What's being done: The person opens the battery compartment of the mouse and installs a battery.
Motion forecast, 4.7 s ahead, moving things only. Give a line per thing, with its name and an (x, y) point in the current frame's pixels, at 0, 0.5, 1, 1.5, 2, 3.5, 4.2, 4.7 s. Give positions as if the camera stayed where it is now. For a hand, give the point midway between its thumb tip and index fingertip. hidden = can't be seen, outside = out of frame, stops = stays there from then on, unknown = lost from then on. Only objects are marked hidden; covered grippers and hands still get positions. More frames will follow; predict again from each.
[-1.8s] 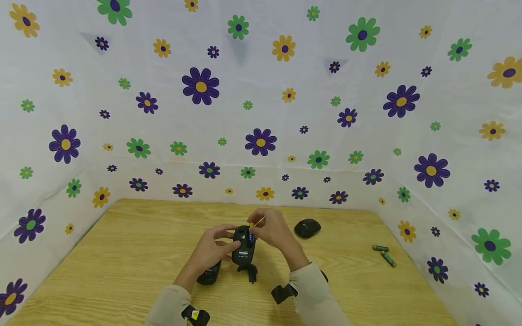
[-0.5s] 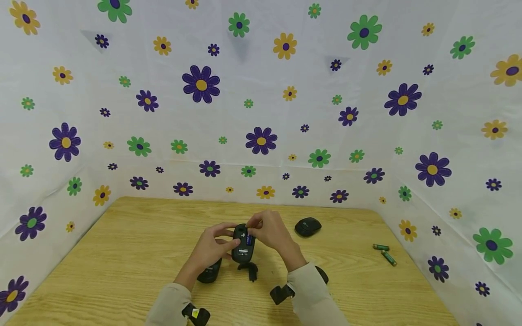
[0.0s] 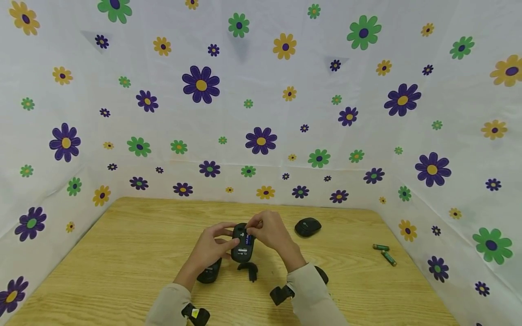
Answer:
black wireless mouse with red sensor light: (242, 243) (242, 241) (241, 240) (241, 240) (240, 240) (240, 243) (234, 231) (229, 225)
blue and yellow battery: (249, 238) (248, 237) (247, 236) (247, 237) (246, 238) (246, 239) (239, 225) (234, 220)
left hand: (241, 230) (240, 229) (240, 228) (240, 228) (239, 228) (240, 229) (233, 219) (230, 213)
right hand: (249, 227) (249, 222) (246, 222) (246, 222) (245, 222) (246, 226) (241, 219) (239, 215)

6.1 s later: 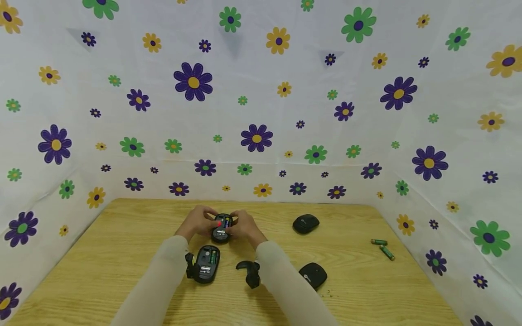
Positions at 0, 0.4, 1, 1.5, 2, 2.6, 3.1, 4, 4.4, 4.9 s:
left hand: (222, 218) (221, 219) (220, 219) (221, 218) (221, 219) (219, 219) (219, 218) (220, 215) (224, 208) (240, 204)
right hand: (230, 222) (229, 222) (229, 222) (229, 222) (230, 224) (229, 223) (229, 224) (237, 221) (248, 217) (265, 214)

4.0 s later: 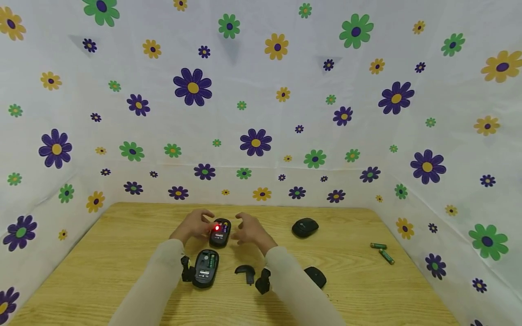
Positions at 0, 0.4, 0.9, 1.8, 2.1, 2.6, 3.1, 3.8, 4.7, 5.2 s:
black wireless mouse: (305, 227) (305, 227) (305, 227) (305, 227) (305, 227) (304, 229) (304, 229) (303, 231) (300, 230) (293, 226)
left hand: (219, 219) (224, 212) (239, 208) (275, 217) (287, 222) (295, 224) (302, 227) (300, 227) (300, 226) (293, 223)
right hand: (236, 225) (248, 221) (265, 217) (299, 217) (305, 217) (310, 219) (314, 220) (312, 222) (308, 220) (300, 218)

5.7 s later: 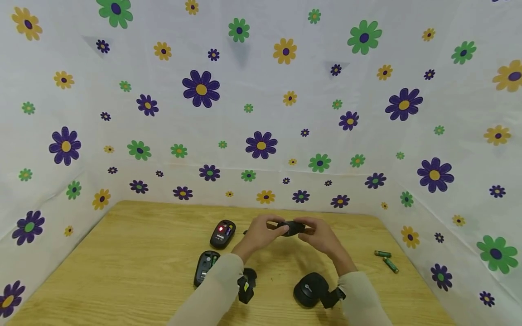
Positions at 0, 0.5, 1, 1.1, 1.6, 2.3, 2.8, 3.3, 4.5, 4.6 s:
black wireless mouse: (290, 228) (289, 228) (285, 230) (284, 229) (280, 229) (277, 236) (278, 238) (276, 243) (278, 250) (278, 251)
left hand: (288, 222) (285, 223) (282, 225) (282, 224) (279, 221) (277, 225) (277, 227) (276, 231) (277, 238) (276, 238)
right hand: (297, 225) (295, 227) (292, 229) (291, 229) (285, 230) (286, 229) (286, 230) (284, 233) (283, 237) (283, 238)

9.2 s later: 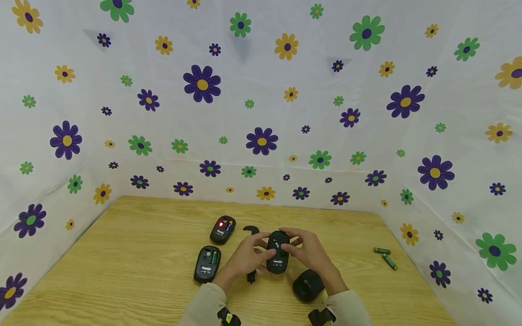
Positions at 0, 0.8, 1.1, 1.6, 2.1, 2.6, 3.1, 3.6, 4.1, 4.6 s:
black mouse battery cover: hidden (282, 232) (290, 229) (298, 225) (302, 223) (305, 225) (307, 226) (311, 229) (315, 232) (316, 234)
right hand: (282, 235) (284, 230) (291, 226) (298, 222) (301, 220) (303, 222) (307, 225) (310, 227) (315, 229) (316, 231)

